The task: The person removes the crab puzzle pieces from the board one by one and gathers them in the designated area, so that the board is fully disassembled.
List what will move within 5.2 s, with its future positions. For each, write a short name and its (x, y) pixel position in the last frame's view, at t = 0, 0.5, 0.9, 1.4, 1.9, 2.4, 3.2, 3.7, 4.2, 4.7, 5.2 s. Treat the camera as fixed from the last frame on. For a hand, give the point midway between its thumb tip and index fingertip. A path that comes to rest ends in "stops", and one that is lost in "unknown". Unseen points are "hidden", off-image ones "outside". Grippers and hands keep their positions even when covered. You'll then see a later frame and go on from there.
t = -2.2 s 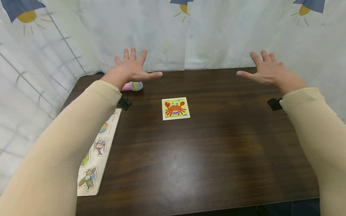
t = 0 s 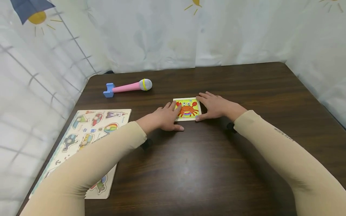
right hand: (191, 108) (190, 108) (187, 106) (174, 104) (174, 103) (175, 102) (172, 103) (172, 103) (172, 104) (172, 103) (173, 101)

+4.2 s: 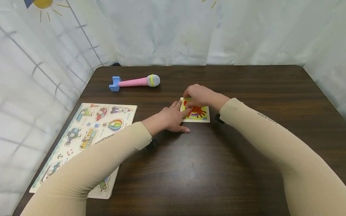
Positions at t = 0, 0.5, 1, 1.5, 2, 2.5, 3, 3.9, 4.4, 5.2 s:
yellow corner jigsaw piece with red claw: (186, 103) (186, 102) (187, 102) (207, 94) (221, 102) (220, 102) (219, 102) hidden hidden hidden
right hand: (180, 103) (180, 102) (181, 100) (203, 92) (217, 99) (218, 102) (217, 102) (187, 103) stops

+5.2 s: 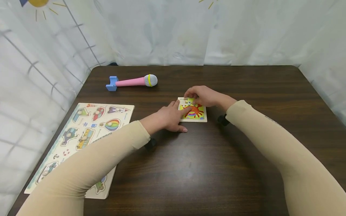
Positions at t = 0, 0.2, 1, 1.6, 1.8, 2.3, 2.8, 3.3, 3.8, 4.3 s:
yellow jigsaw piece with crab eyes: (190, 102) (190, 102) (191, 100) (235, 99) (233, 101) (230, 102) (229, 102) (229, 102) hidden hidden
right hand: (184, 102) (184, 102) (186, 98) (229, 97) (229, 99) (226, 100) (226, 101) (225, 99) (196, 103) (193, 105)

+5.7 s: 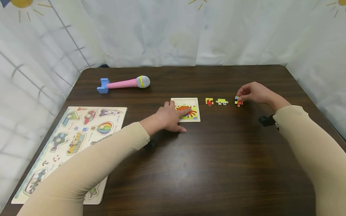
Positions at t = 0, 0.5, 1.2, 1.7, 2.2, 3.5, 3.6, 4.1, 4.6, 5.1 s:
yellow jigsaw piece with red crab legs: (178, 108) (178, 108) (178, 108) (178, 108) (178, 108) (177, 109) (177, 108) (205, 102) (210, 109) (210, 112)
right hand: (234, 98) (232, 100) (231, 98) (198, 101) (187, 107) (174, 107) (174, 106) (202, 101) (208, 108) (208, 111)

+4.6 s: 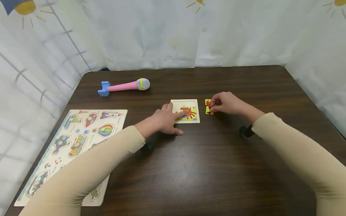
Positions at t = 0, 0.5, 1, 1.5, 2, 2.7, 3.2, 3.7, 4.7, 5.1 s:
orange crab body jigsaw piece: (186, 109) (186, 109) (186, 109) (186, 109) (186, 109) (186, 109) (185, 109) (189, 105) (223, 112) (222, 113)
right hand: (208, 109) (207, 112) (207, 112) (199, 107) (182, 110) (182, 106) (180, 106) (187, 101) (220, 108) (219, 110)

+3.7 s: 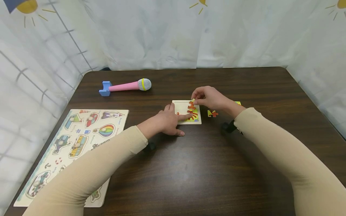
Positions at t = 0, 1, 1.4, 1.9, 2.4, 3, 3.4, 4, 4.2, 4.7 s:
orange crab body jigsaw piece: (191, 106) (225, 113) (224, 114) stops
right hand: (189, 102) (222, 109) (221, 111) (221, 113) (221, 114) (221, 112) (202, 110) (187, 112) stops

